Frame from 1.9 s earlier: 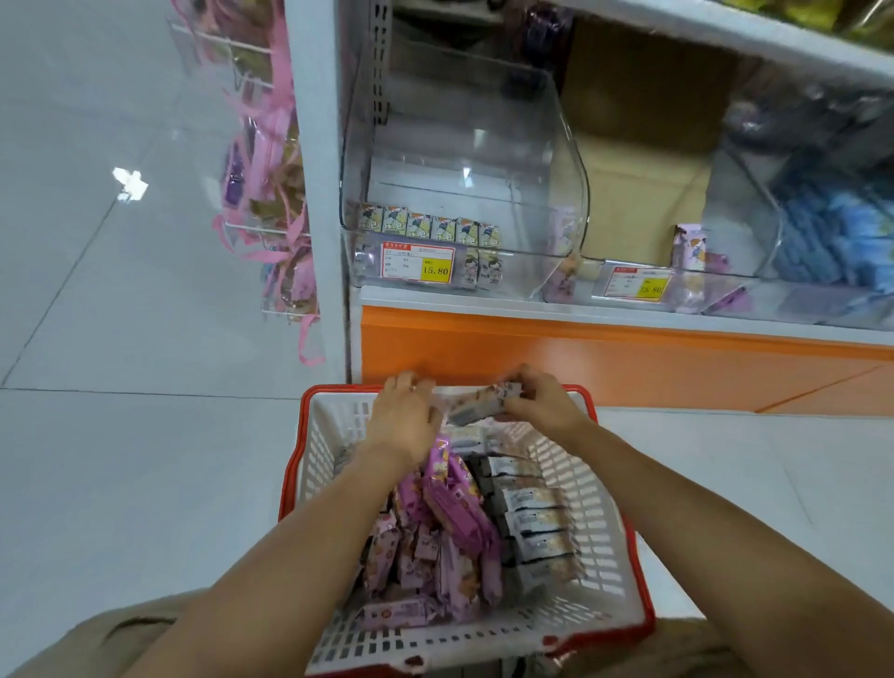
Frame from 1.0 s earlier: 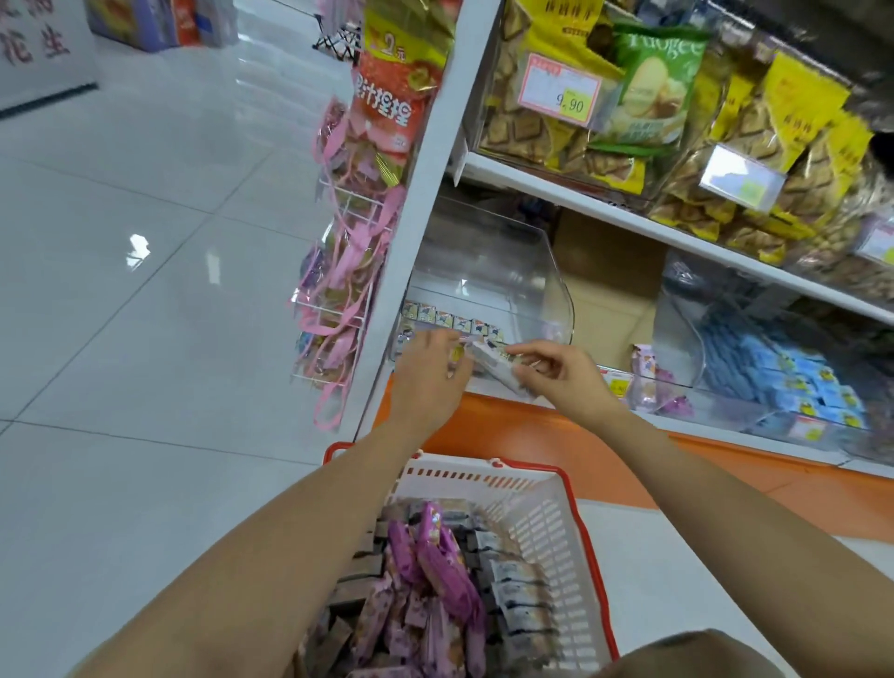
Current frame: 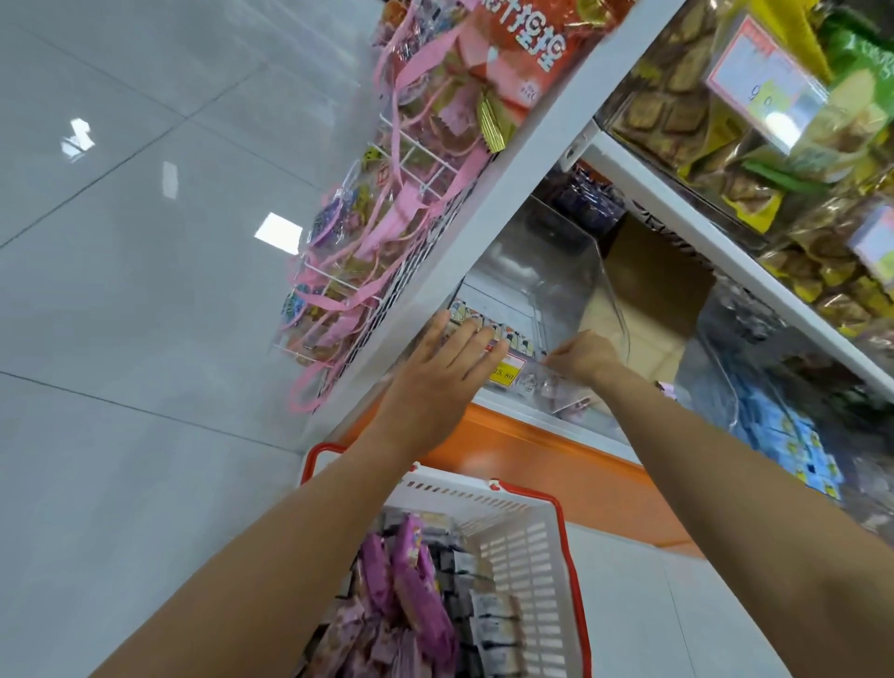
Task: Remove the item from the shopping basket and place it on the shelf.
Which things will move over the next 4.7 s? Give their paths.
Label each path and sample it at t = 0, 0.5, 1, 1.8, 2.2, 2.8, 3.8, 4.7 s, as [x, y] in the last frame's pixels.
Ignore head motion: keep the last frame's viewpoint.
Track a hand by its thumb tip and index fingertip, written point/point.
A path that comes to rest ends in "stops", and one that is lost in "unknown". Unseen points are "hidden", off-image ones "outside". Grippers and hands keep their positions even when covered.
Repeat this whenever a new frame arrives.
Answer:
white and green snack packet: hidden hidden hidden [425, 519] [411, 531] [451, 501] [530, 465] [559, 333]
left hand: [453, 373]/[494, 337] [453, 374]/[494, 337] [409, 460]/[440, 410] [380, 490]/[408, 439] [384, 490]/[410, 438] [417, 480]/[423, 451] [539, 502]/[537, 486] [544, 348]/[533, 349]
right hand: [547, 359]/[554, 368] [545, 345]/[532, 338] [511, 416]/[501, 407] [430, 537]/[443, 515] [432, 552]/[441, 530] [477, 506]/[473, 522] [551, 443]/[564, 419] [573, 363]/[579, 331]

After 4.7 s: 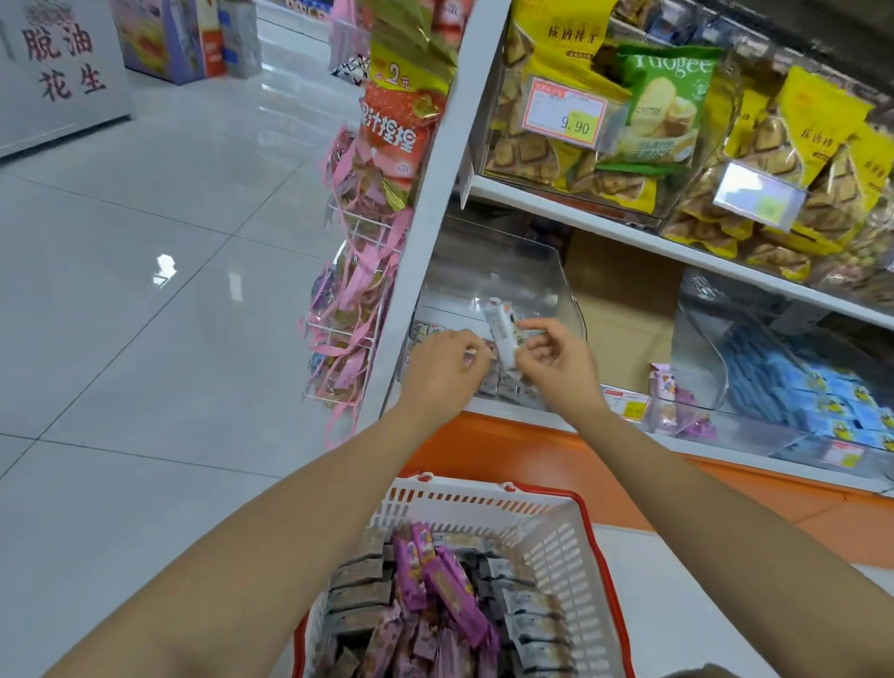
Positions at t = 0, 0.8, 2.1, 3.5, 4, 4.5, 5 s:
white and green snack packet: [503, 333] [513, 329] [523, 331] stops
white and green snack packet: hidden hidden hidden [484, 527] [481, 440] [484, 389] [508, 319]
left hand: [485, 346]/[483, 350] [431, 377]/[461, 342] [422, 480]/[430, 449] [416, 505]/[425, 452] [445, 408]/[443, 436] [467, 367]/[463, 354] [431, 386]/[457, 339]
right hand: [519, 355]/[517, 327] [512, 317]/[526, 328] [468, 426]/[464, 434] [489, 515]/[481, 502] [507, 444]/[507, 431] [508, 407]/[507, 394] [511, 316]/[517, 316]

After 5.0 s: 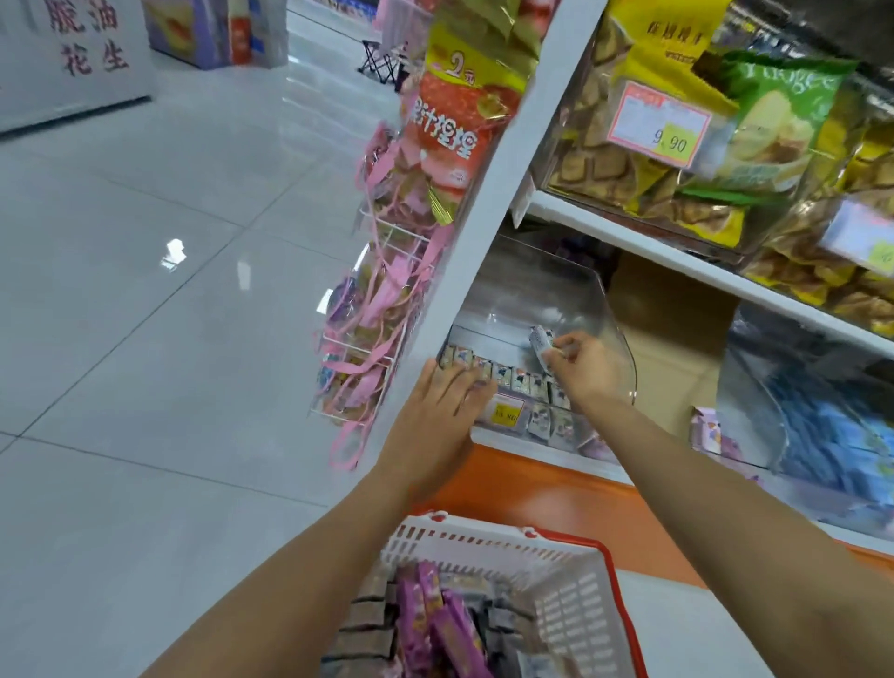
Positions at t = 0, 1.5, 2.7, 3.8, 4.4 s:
bright pink snack packet: [454, 637] [454, 637] [476, 575] [823, 475] [786, 445]
left hand: [458, 422]/[491, 371] [445, 497]/[471, 434] [450, 530]/[449, 506] [766, 460]/[762, 441] [733, 484]/[760, 445]
right hand: [548, 346]/[555, 346] [516, 426]/[504, 426] [480, 564]/[470, 544] [844, 494]/[847, 469] [799, 448]/[794, 436]

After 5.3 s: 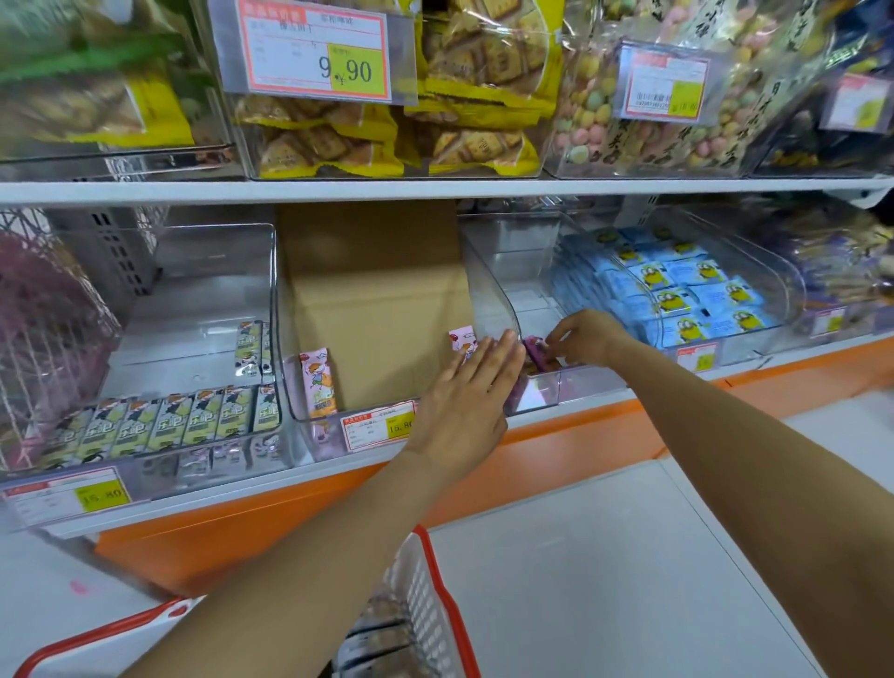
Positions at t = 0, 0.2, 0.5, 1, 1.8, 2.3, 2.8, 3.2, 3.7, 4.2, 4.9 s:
bright pink snack packet: outside outside outside outside outside [312, 595] [554, 375] [589, 321] [563, 352] stops
left hand: [490, 409]/[510, 345] [496, 402]/[516, 341] [441, 454]/[464, 406] [175, 638]/[194, 575] [190, 651]/[205, 572] [249, 581]/[270, 521] [450, 433]/[468, 379] [510, 381]/[520, 336] [514, 372]/[520, 329] [513, 374]/[517, 334] [288, 510]/[306, 461]
right hand: [546, 351]/[548, 348] [555, 335]/[552, 336] [516, 319]/[514, 331] [246, 581]/[264, 599] outside/[297, 667] [323, 599]/[320, 573] [577, 379]/[568, 356] [595, 320]/[595, 307] [562, 346]/[564, 343] [574, 336]/[573, 346] [376, 414]/[356, 409]

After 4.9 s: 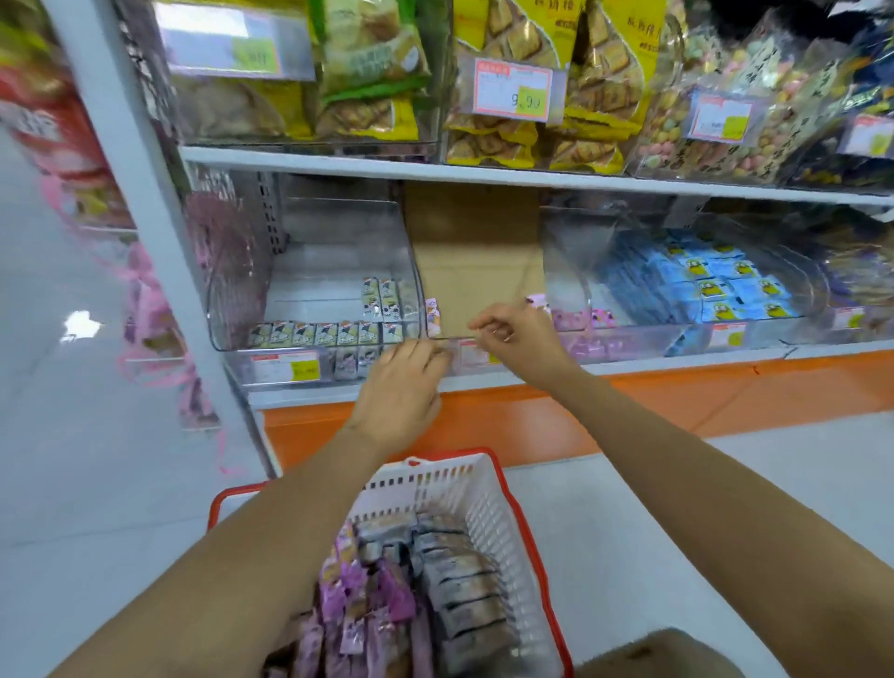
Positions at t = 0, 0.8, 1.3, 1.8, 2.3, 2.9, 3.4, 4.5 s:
bright pink snack packet: [349, 556] [338, 549] [349, 530] [443, 439] [642, 312] [634, 309] [632, 321] [626, 316]
left hand: [426, 394]/[438, 365] [269, 517]/[271, 465] [275, 512]/[274, 466] [381, 430]/[392, 390] [540, 348]/[549, 323] [578, 331]/[578, 310] [581, 326]/[584, 300] [461, 390]/[479, 358]
right hand: [489, 337]/[474, 332] [331, 557]/[333, 552] [355, 545]/[349, 536] [461, 444]/[441, 433] [658, 322]/[641, 308] [642, 305]/[630, 298] [633, 323]/[619, 314] [547, 344]/[533, 338]

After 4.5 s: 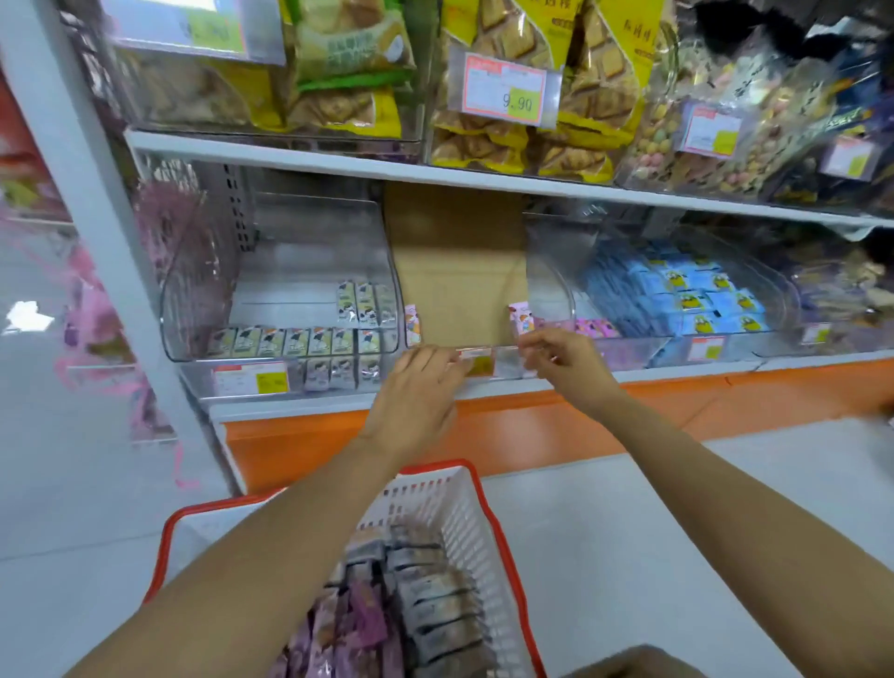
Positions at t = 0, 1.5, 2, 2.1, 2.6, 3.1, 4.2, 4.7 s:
bright pink snack packet: hidden [298, 566] [381, 478] [418, 460] [603, 333] [573, 300] [550, 315] [550, 315]
left hand: [441, 405]/[460, 371] [223, 547]/[224, 500] [319, 453]/[330, 420] [352, 436]/[365, 405] [517, 368]/[523, 345] [550, 330]/[562, 296] [545, 353]/[546, 329] [395, 426]/[408, 391]
right hand: [531, 357]/[516, 350] [305, 578]/[293, 561] [395, 481]/[379, 468] [436, 465]/[416, 451] [616, 348]/[604, 329] [579, 301]/[569, 289] [587, 297]/[572, 292] [468, 377]/[451, 371]

